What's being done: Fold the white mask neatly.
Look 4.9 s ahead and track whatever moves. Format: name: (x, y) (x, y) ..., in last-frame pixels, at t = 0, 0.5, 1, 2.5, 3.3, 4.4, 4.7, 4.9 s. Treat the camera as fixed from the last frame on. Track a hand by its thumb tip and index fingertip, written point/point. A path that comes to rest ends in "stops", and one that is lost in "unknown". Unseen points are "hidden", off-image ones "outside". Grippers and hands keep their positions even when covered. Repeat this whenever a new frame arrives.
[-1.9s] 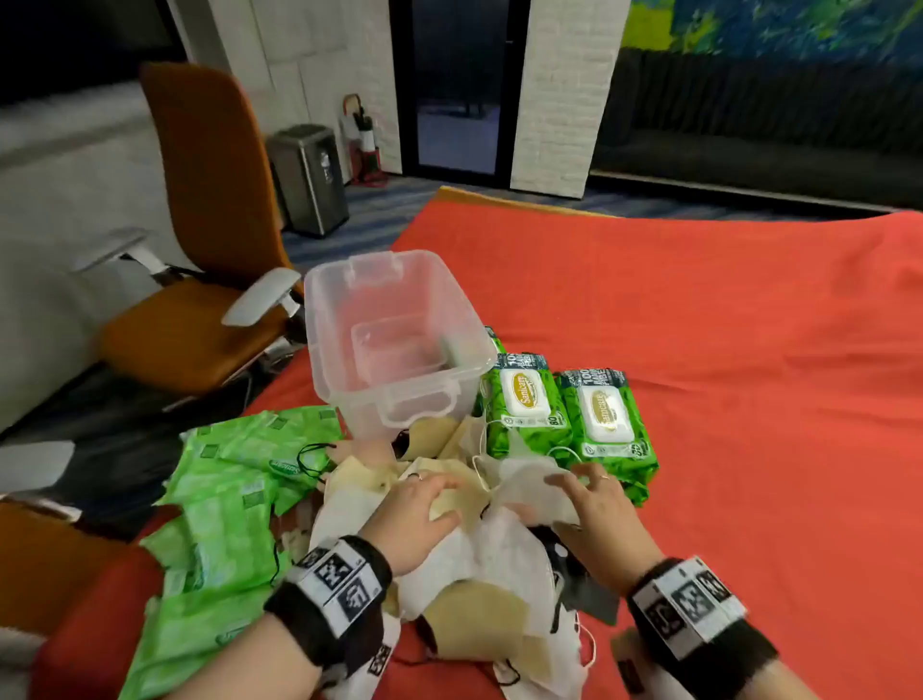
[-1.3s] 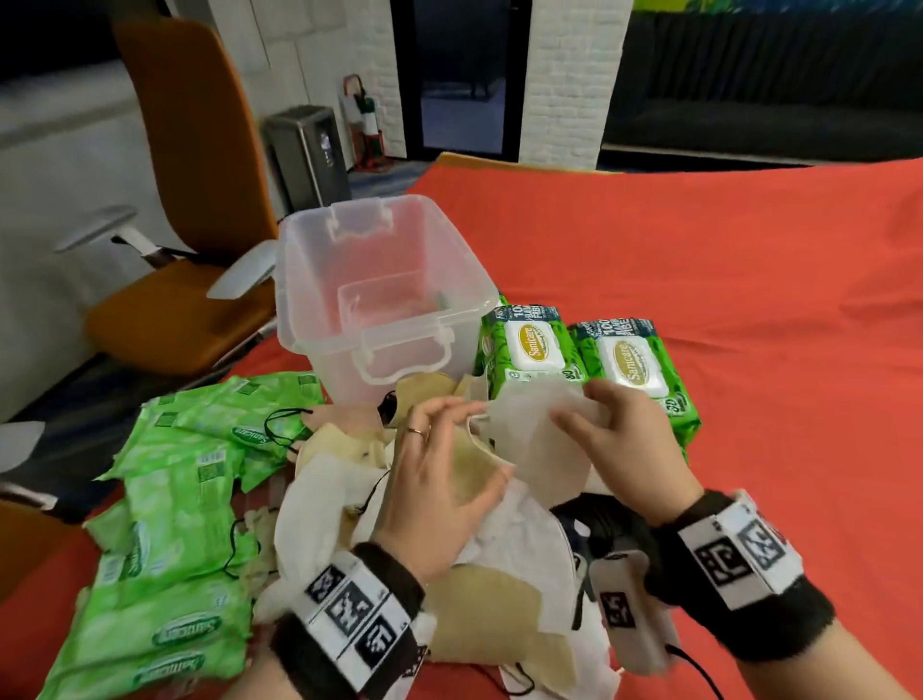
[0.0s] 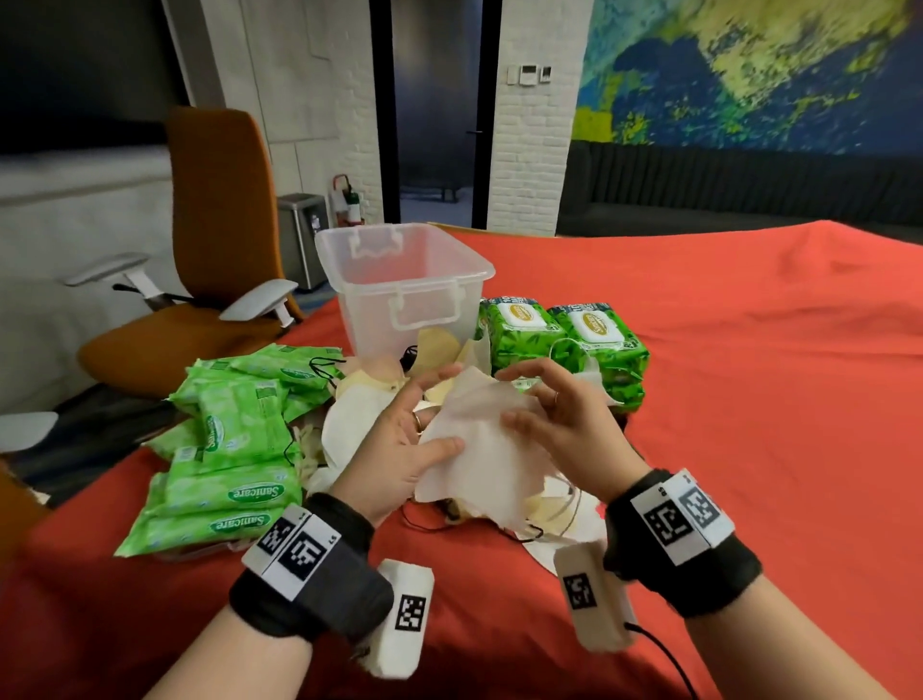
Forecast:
white face masks: (483, 447) (470, 464) (479, 463) (442, 430) (456, 448) (461, 429) (455, 415) (475, 445)
left hand: (469, 447)/(464, 372) (456, 460)/(460, 404) (438, 428)/(452, 415) (430, 420)/(437, 394) (450, 434)/(449, 390) (448, 378)/(464, 396) (452, 394)/(457, 405) (480, 431)/(485, 434)
right hand: (497, 413)/(496, 388) (476, 431)/(473, 402) (493, 409)/(512, 417) (459, 409)/(462, 405) (448, 419)/(471, 422) (532, 349)/(535, 351) (481, 400)/(503, 404) (467, 409)/(456, 371)

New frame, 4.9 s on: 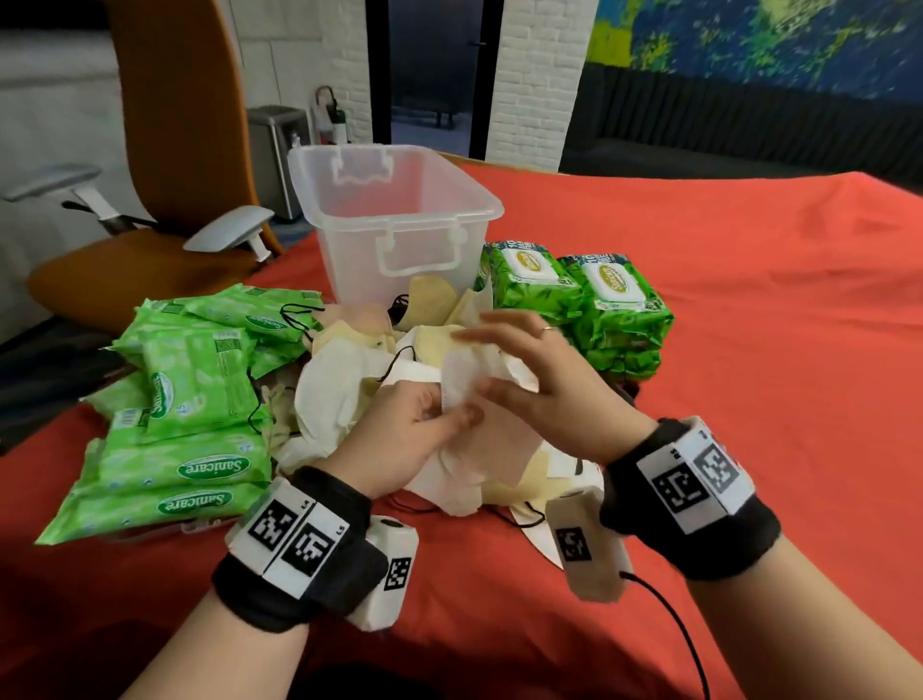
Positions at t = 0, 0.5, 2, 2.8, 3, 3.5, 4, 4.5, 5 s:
white face masks: (476, 426) (443, 421) (443, 419) (452, 418) (455, 424) (453, 429) (446, 439) (456, 427) (458, 433)
left hand: (482, 409)/(488, 413) (408, 329)/(464, 385) (429, 403)/(439, 374) (415, 378)/(433, 348) (427, 381)/(417, 302) (432, 397)/(438, 329) (424, 390)/(467, 359) (453, 407)/(442, 331) (424, 431)/(471, 394)
right hand: (468, 383)/(456, 335) (488, 353)/(509, 358) (508, 363)/(488, 349) (492, 368)/(520, 373) (467, 383)/(470, 332) (458, 374)/(481, 375) (450, 375)/(463, 377) (461, 418)/(467, 355) (605, 440)/(626, 431)

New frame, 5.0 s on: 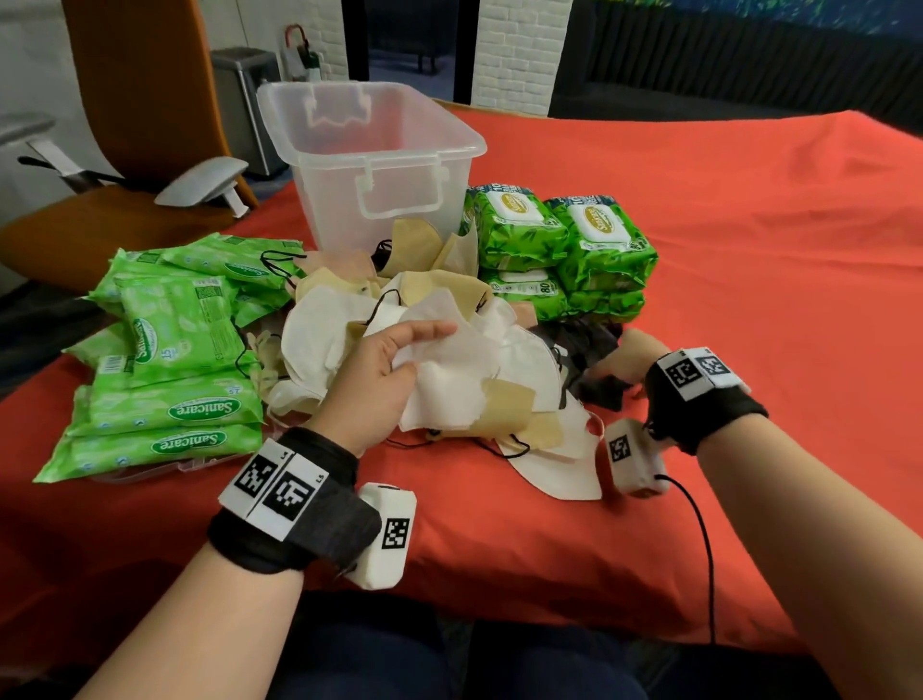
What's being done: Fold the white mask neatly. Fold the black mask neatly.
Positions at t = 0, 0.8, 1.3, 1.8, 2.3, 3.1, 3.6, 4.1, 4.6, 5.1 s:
white face masks: (444, 368) (431, 357) (420, 393) (427, 378) (422, 390) (421, 379) (410, 379) stops
black face masks: (588, 361) (587, 261) (464, 311) (442, 300) (448, 301) (459, 287) (453, 328) (453, 301) (461, 318) (465, 292)
left hand: (411, 368)/(455, 328) (419, 326)/(440, 307) (436, 323)/(425, 281) (396, 284)/(439, 281) (437, 325)/(412, 251) (418, 317)/(427, 281) (417, 319)/(421, 265) (422, 278)/(445, 265) (453, 329)/(442, 270) (402, 312)/(387, 248)
right hand: (589, 378)/(609, 369) (578, 275)/(591, 267) (487, 313)/(479, 310) (492, 296)/(459, 283) (460, 286)/(472, 248) (514, 279)/(517, 267) (484, 325)/(429, 279) (477, 293)/(478, 227) (472, 310)/(471, 218) (541, 270)/(564, 253)

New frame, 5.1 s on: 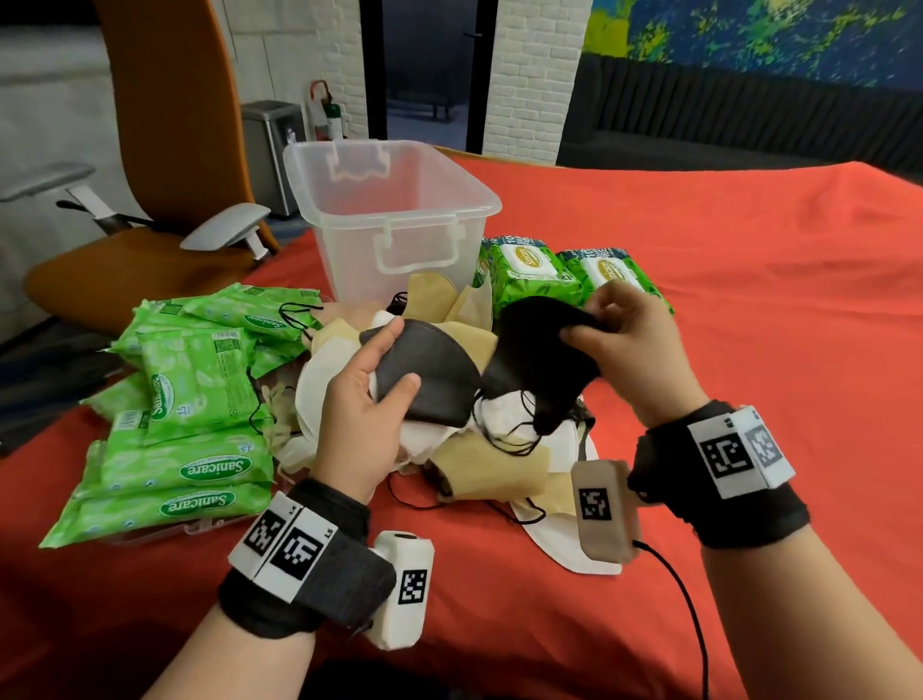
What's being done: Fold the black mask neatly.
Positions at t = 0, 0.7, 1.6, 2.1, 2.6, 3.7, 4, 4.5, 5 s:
white face masks: (425, 437) hidden hidden hidden hidden (444, 434) hidden hidden hidden
black face masks: (483, 368) (473, 410) (466, 399) (463, 407) (460, 402) (444, 351) (446, 410) (452, 435) (447, 397)
left hand: (417, 373)/(404, 311) (455, 387)/(470, 352) (450, 385)/(455, 334) (452, 388)/(435, 319) (458, 392)/(429, 285) (433, 340)/(466, 353) (427, 372)/(455, 367) (447, 394)/(438, 311) (427, 381)/(444, 362)
right hand: (557, 333)/(581, 318) (467, 378)/(474, 351) (466, 369)/(477, 343) (481, 356)/(466, 338) (481, 368)/(465, 263) (449, 391)/(436, 376) (459, 367)/(458, 329) (439, 377)/(467, 377) (460, 372)/(503, 281)

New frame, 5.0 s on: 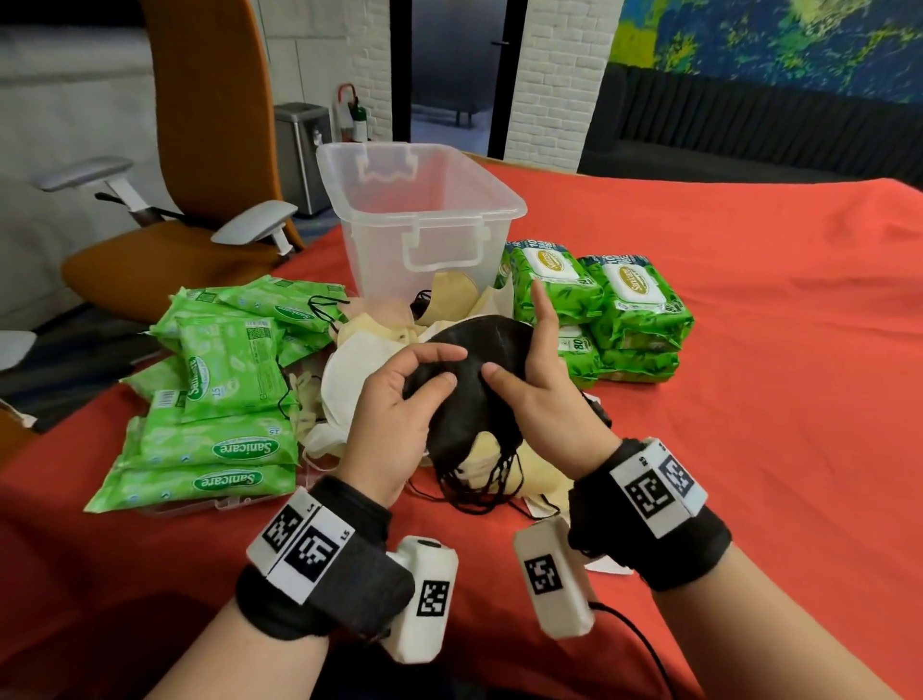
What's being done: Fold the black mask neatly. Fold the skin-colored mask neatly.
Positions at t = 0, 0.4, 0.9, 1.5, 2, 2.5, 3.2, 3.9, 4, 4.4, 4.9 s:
black face masks: (470, 390) (460, 399) (310, 382) (251, 375) (360, 308) (369, 310) (383, 328) (364, 393) (360, 415) (349, 434) hidden
cream-white face mask: hidden (379, 340) (379, 340) (358, 312) (397, 369) (404, 358) (408, 394) (384, 334) (375, 358) (371, 380) (346, 364)
left hand: (451, 374)/(470, 356) (442, 410)/(460, 379) (310, 385)/(304, 350) (253, 373)/(247, 339) (389, 350)/(381, 324) (371, 325)/(405, 327) (407, 380)/(408, 347) (347, 311)/(390, 330) (365, 342)/(383, 345) (364, 362)/(378, 353) (326, 360)/(334, 299)
right hand: (483, 367)/(528, 281) (471, 377)/(471, 292) (376, 356)/(389, 309) (365, 300)/(378, 293) (402, 340)/(404, 317) (418, 321)/(441, 330) (400, 364)/(412, 350) (377, 358)/(387, 361) (397, 343)/(378, 350) (388, 334)/(412, 336) (363, 353)/(382, 256)

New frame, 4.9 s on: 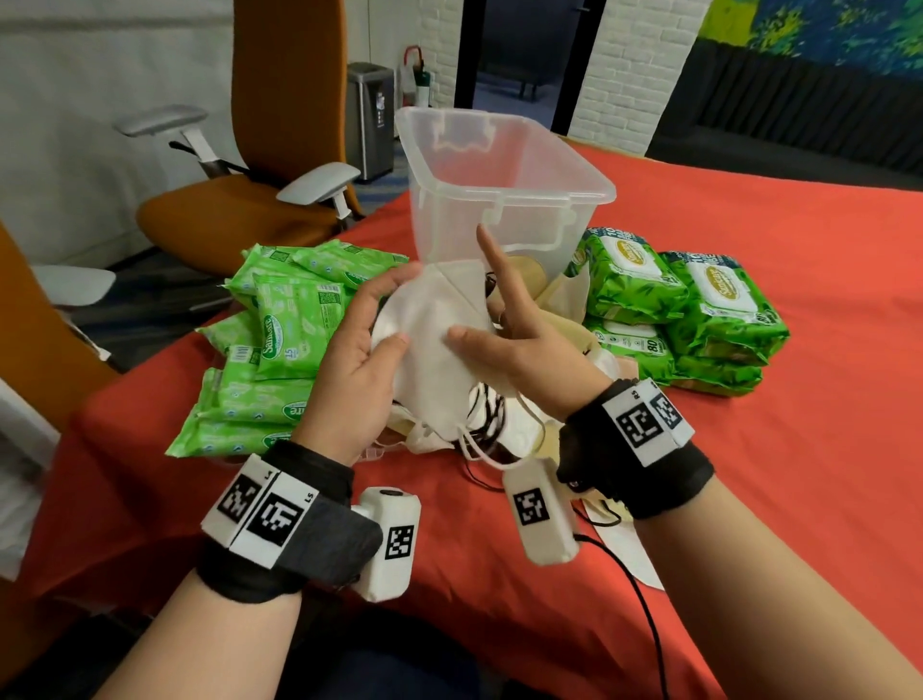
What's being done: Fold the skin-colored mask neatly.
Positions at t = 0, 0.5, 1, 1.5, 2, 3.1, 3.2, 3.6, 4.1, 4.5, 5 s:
cream-white face mask: (436, 343) (386, 343) (361, 343) (444, 327) (456, 385) (422, 386) (425, 391) (437, 412) (417, 387) (418, 375) (455, 396)
skin-colored face masks: hidden (474, 333) (492, 352) (490, 299) (469, 307) (476, 325) (471, 328) (465, 340) (471, 336) (473, 329) (494, 305)
left hand: (407, 334)/(426, 273) (373, 343)/(367, 303) (345, 345)/(346, 303) (521, 365)/(484, 320) (454, 342)/(428, 259) (419, 305)/(456, 304) (463, 332)/(467, 309) (448, 351)/(434, 277) (447, 360)/(417, 280) (426, 323)/(425, 293) (460, 363)/(454, 321)
right hand: (446, 332)/(474, 231) (487, 357)/(477, 318) (496, 382)/(519, 354) (467, 277)/(457, 298) (486, 322)/(512, 233) (489, 326)/(500, 278) (475, 326)/(505, 277) (489, 296)/(511, 283) (503, 350)/(493, 331) (488, 329)/(500, 316) (517, 282)/(513, 257)

